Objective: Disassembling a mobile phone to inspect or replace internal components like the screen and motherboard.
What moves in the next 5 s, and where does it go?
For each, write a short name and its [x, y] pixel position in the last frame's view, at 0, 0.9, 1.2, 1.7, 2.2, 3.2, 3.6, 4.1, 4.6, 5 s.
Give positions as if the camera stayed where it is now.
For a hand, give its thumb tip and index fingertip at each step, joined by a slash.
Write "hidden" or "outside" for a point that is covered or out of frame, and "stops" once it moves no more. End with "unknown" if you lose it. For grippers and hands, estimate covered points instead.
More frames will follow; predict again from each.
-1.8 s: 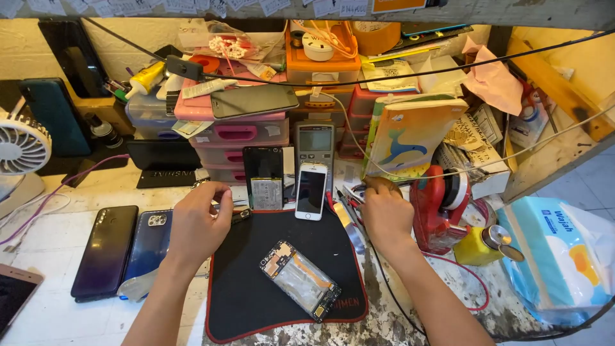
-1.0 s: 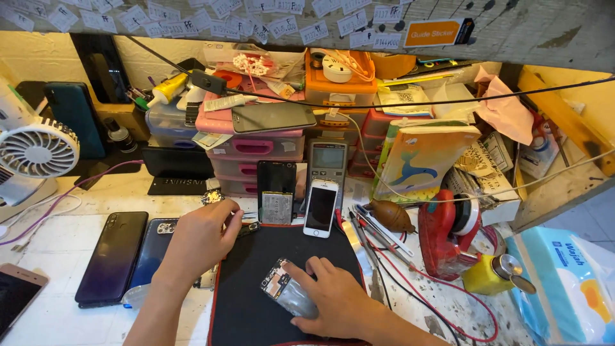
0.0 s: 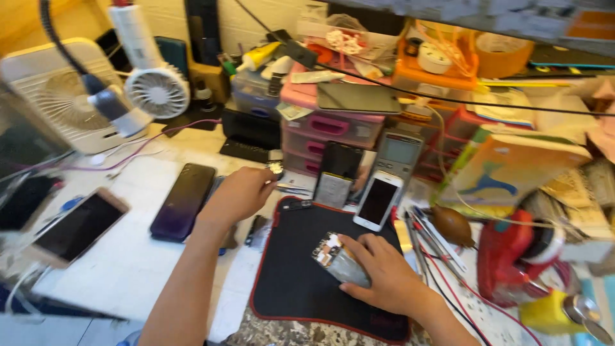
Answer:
left hand: [274, 184]/[269, 190] [258, 173]/[259, 177] [270, 186]/[272, 188] [244, 179]/[249, 179] [240, 185]/[230, 193] [259, 229]/[266, 205] [263, 246]/[265, 215] [259, 234]/[267, 208] [302, 210]/[302, 207] [277, 182]/[280, 184]

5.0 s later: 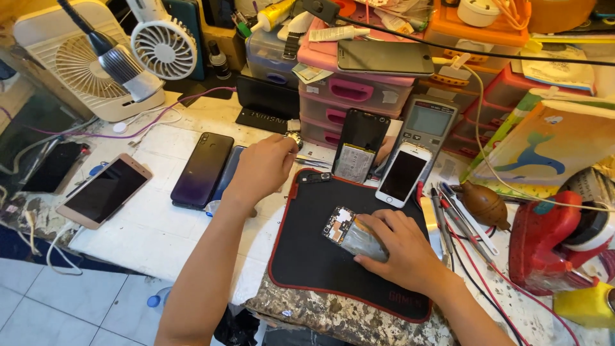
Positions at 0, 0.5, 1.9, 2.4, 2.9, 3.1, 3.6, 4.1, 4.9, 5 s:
opened phone chassis with motherboard: [356, 235] [355, 235] [358, 226] [358, 227] [358, 227] [357, 226] [380, 207] [368, 211] [364, 202] [365, 203]
small metal motherboard cover plate: hidden [278, 177] [326, 205] [287, 156] [298, 221] [303, 222] hidden hidden hidden hidden
left hand: [289, 153]/[292, 155] [274, 185]/[278, 175] [324, 199]/[333, 190] [283, 144]/[291, 132] [306, 215]/[317, 207] [312, 218]/[322, 208] [351, 230]/[347, 210] [379, 248]/[391, 200] [374, 234]/[386, 188] [372, 234]/[383, 186]
right hand: [358, 259]/[357, 217] [357, 258]/[355, 217] [364, 249]/[363, 225] [364, 252]/[362, 226] [362, 250]/[363, 233] [361, 248]/[364, 248] [392, 218]/[387, 226] [381, 232]/[378, 236] [364, 247]/[369, 226] [360, 250]/[367, 238]

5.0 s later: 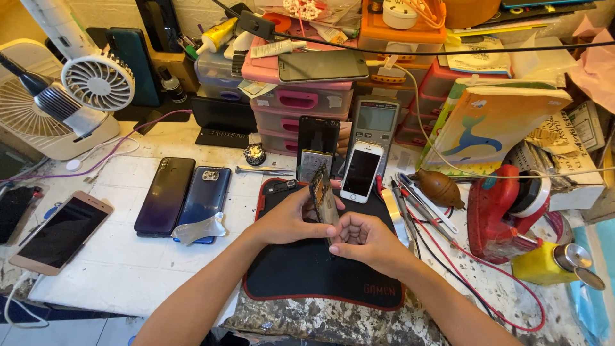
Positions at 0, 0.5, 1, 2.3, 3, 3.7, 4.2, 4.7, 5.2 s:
opened phone chassis with motherboard: [325, 204] [333, 216] [329, 218] [319, 209] [316, 211] [329, 210] stops
left hand: [335, 233]/[341, 185] [332, 202]/[346, 239] [317, 192]/[354, 202] [328, 200]/[332, 190] [328, 199]/[326, 191] [335, 218]/[324, 181] [335, 220]/[306, 162] [333, 208]/[308, 157] [331, 214]/[304, 153]
right hand: [327, 249]/[332, 237] [330, 242]/[341, 257] [343, 238]/[353, 253] [343, 225]/[333, 216] [340, 226]/[338, 209] [354, 214]/[357, 201] [355, 218]/[356, 200] [355, 218]/[355, 200] [342, 227]/[361, 184]

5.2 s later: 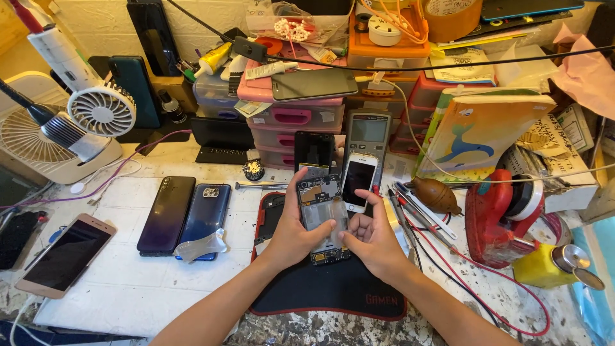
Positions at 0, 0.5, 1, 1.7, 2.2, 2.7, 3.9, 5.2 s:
opened phone chassis with motherboard: [324, 218] [317, 213] [311, 211] [303, 229] [300, 240] [301, 239] [291, 200] [368, 190]
phone screen panel with reflective back and flex cable: [339, 156] [339, 156] [339, 156] [336, 158] [335, 152] [325, 140] [359, 251] [344, 237]
left hand: [327, 223]/[299, 165] [325, 215]/[293, 163] [313, 200]/[292, 168] [308, 215]/[310, 187] [303, 226]/[298, 177] [303, 222]/[300, 173] [280, 192]/[259, 146] [339, 220]/[363, 224]
right hand: [339, 236]/[356, 192] [339, 230]/[349, 195] [338, 236]/[343, 201] [337, 155]/[342, 128] [336, 136]/[354, 104] [345, 125]/[360, 92] [357, 215]/[358, 194] [377, 200]/[359, 198]

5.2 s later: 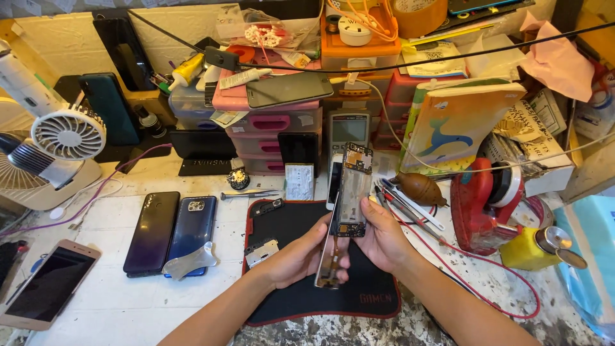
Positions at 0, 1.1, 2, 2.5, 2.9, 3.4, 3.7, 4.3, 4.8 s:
opened phone chassis with motherboard: [354, 190] [341, 205] [366, 197] stops
phone screen panel with reflective back and flex cable: [332, 240] [297, 214] [310, 212] [314, 210] [316, 213] [317, 215] [318, 216] [321, 219] [317, 216]
left hand: [324, 225]/[350, 225] [299, 222]/[317, 192] [327, 243]/[313, 190] [324, 243]/[313, 192] [324, 247]/[316, 196] [325, 249]/[318, 196] [326, 250]/[319, 196] [328, 254]/[323, 198] [328, 250]/[324, 200]
right hand: [363, 200]/[345, 200] [355, 200]/[344, 190] [357, 228]/[353, 178] [357, 233]/[355, 178] [353, 240]/[353, 183] [351, 239]/[353, 185] [351, 236]/[354, 185] [351, 235]/[354, 189] [345, 232]/[354, 184]

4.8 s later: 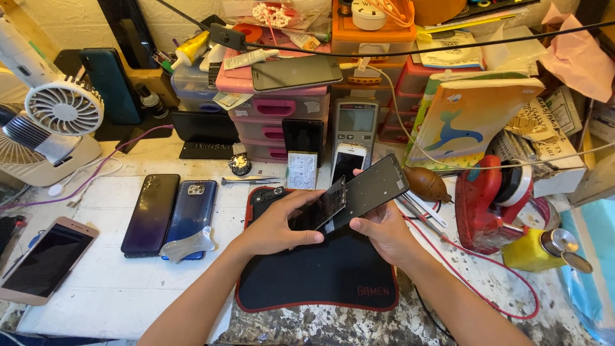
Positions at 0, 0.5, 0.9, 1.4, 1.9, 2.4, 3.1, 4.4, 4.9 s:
opened phone chassis with motherboard: [366, 193] [367, 192] [364, 195] [363, 195] [359, 198] [350, 205] [361, 199] [366, 207] [367, 207]
phone screen panel with reflective back and flex cable: [318, 207] [318, 206] [319, 208] [320, 209] [319, 208] [314, 207] [316, 207] [321, 220] [321, 225]
left hand: [328, 242]/[326, 191] [325, 240]/[323, 189] [325, 240]/[323, 187] [327, 242]/[325, 191] [325, 241]/[324, 192] [319, 242]/[320, 191] [321, 242]/[321, 194] [321, 253]/[331, 207] [320, 256]/[333, 214]
right hand: [346, 225]/[357, 176] [350, 220]/[359, 178] [346, 226]/[356, 176] [344, 226]/[356, 179] [341, 227]/[351, 181] [333, 237]/[344, 188] [349, 223]/[356, 182] [335, 226]/[337, 197] [345, 225]/[343, 210]

